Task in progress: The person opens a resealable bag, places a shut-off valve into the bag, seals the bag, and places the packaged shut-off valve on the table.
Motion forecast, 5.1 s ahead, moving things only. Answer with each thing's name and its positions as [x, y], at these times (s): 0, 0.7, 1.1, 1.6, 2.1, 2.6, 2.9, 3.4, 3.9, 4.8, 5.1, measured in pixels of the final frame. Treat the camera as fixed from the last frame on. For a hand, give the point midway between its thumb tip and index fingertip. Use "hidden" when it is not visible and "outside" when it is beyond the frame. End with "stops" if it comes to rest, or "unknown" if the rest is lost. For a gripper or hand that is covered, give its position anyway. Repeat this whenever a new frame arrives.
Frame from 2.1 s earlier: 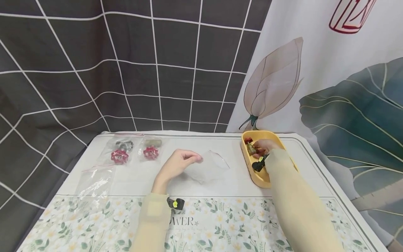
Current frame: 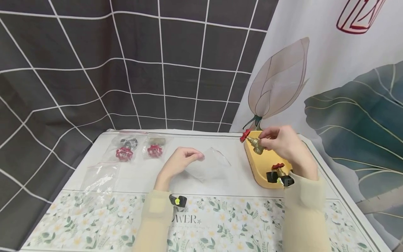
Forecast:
brass shut-off valve with red handwheel: [253, 141] [227, 156] [225, 157] [225, 160] [217, 163] [214, 162] [211, 160] [207, 161] [206, 161] [208, 168] [215, 172]
left hand: [205, 157] [204, 156] [204, 155] [205, 153] [211, 156] [216, 162] [213, 158] [209, 152] [208, 151] [206, 154] [207, 158]
right hand: [262, 142] [234, 157] [230, 158] [230, 160] [223, 161] [216, 159] [213, 156] [212, 153] [220, 164] [230, 157] [234, 158]

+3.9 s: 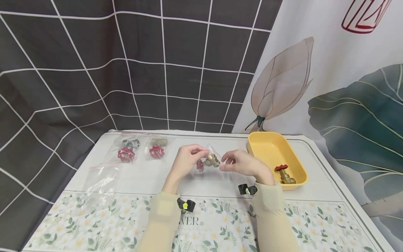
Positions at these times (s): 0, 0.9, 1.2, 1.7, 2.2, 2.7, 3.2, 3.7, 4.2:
clear resealable bag: [207, 164] [213, 165] [217, 168] [218, 170] [217, 171] stops
brass shut-off valve with red handwheel: [208, 162] [211, 170] [217, 173] stops
left hand: [211, 152] [209, 155] [209, 159] stops
right hand: [223, 166] [233, 158] [236, 159] [237, 163] [225, 158] [214, 159] stops

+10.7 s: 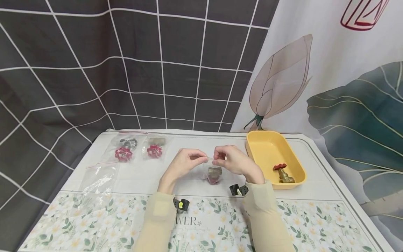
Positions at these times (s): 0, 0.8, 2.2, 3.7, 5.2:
right hand: [217, 163] [218, 163] [222, 164] [225, 165] [231, 168]

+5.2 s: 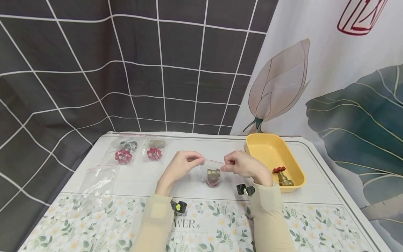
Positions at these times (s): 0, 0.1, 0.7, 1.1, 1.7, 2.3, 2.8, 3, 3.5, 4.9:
clear resealable bag: [213, 173] [214, 173] [214, 173] [214, 172] [214, 171] [214, 170] [212, 169] [211, 168] [202, 157] [187, 149]
brass shut-off valve with red handwheel: [213, 177] [214, 177] [214, 177] [214, 176] [214, 176] [214, 176] [214, 175] [212, 174] [203, 163] [187, 152]
left hand: [206, 161] [207, 161] [206, 160] [206, 160] [212, 167] [214, 172] [213, 169] [212, 166] [202, 153] [185, 145]
right hand: [229, 170] [229, 170] [230, 172] [229, 171] [228, 168] [223, 169] [220, 166] [219, 162] [210, 151] [195, 146]

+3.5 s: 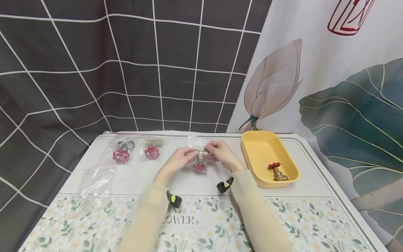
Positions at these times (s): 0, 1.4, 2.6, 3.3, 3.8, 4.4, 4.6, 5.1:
clear resealable bag: [200, 155] [185, 148] stops
brass shut-off valve with red handwheel: [201, 161] [185, 151] stops
empty clear resealable bag: [95, 188] [95, 188] [95, 188] [95, 188] [95, 188] [98, 189] [99, 191] [115, 185]
left hand: [200, 151] [182, 144] [176, 152] [141, 155] [93, 168] [91, 181] [94, 182] [114, 173]
right hand: [207, 149] [192, 145] [196, 146] [192, 153] [186, 159] [179, 165] stops

